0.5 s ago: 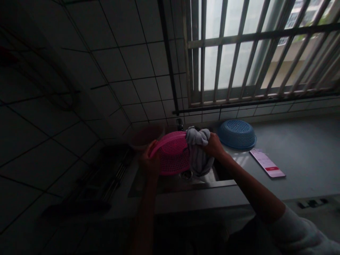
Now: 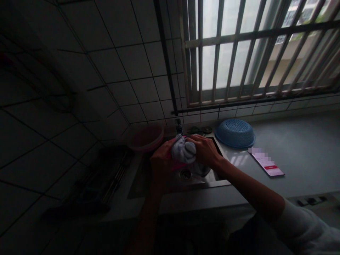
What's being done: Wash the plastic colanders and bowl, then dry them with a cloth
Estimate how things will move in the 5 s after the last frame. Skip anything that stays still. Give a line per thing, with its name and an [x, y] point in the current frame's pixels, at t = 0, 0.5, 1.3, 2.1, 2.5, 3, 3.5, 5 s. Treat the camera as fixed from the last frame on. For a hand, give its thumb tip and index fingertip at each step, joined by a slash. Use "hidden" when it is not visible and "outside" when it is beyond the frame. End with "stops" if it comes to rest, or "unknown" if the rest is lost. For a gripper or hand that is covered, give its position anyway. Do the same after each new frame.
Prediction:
pink plastic colander: [178, 160] [178, 157] [176, 152] [169, 141] [174, 155] [169, 146] [177, 134] [185, 156]
striped grey-white cloth: [186, 152] [204, 157] [202, 161] [198, 157] [196, 155] [213, 153] [204, 157] [175, 155]
left hand: [175, 152]/[176, 142] [164, 154]/[162, 149] [157, 153]/[155, 152] [146, 151]/[146, 147] [172, 158]/[161, 144] unknown
right hand: [189, 149]/[186, 147] [202, 148]/[204, 147] [202, 146]/[205, 145] unknown

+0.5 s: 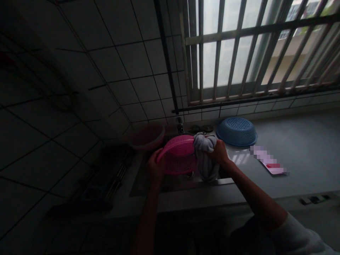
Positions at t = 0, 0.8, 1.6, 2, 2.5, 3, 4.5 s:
pink plastic colander: [179, 155] [176, 150] [170, 139] [175, 154] [170, 144] [178, 132] [186, 154]
striped grey-white cloth: [205, 155] [203, 159] [199, 156] [197, 154] [214, 151] [205, 156] [176, 153]
left hand: [165, 153]/[163, 148] [158, 151]/[156, 150] [147, 150]/[147, 146] [173, 156]/[161, 143] unknown

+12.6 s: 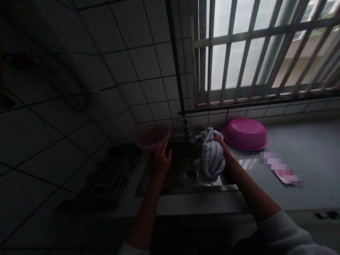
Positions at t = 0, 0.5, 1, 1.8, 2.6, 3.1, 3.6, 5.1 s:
clear plastic bowl: [152, 137] [158, 136] [159, 110] hidden [200, 165] [199, 164] [197, 164] hidden
striped grey-white cloth: [211, 153] [204, 164] [209, 157] [229, 180] [203, 158] [199, 164] [192, 170] hidden
left hand: [171, 150]/[169, 142] [163, 141]/[161, 143] [166, 136]/[168, 128] [159, 157]/[166, 145] unknown
right hand: [213, 140]/[210, 143] [203, 148]/[204, 153] [207, 139]/[200, 141] [213, 158]/[210, 152] [194, 155]/[194, 153] [198, 163]/[199, 160] [187, 171]/[183, 167] unknown

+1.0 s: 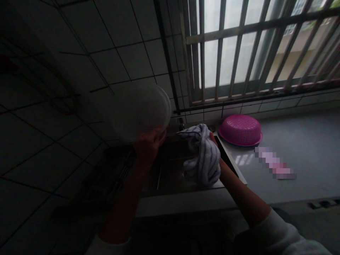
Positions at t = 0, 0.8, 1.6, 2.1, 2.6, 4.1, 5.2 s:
clear plastic bowl: [140, 112] [180, 161] [186, 159] [190, 159] [191, 160] hidden [196, 160]
striped grey-white cloth: [204, 155] [224, 177] [198, 157] [195, 163] [188, 169] hidden [199, 166]
left hand: [160, 137]/[161, 128] [153, 158]/[160, 146] unknown
right hand: [201, 137]/[194, 140] [207, 157]/[205, 151] [189, 154]/[190, 152] [194, 162]/[195, 159] [183, 171]/[180, 167] unknown

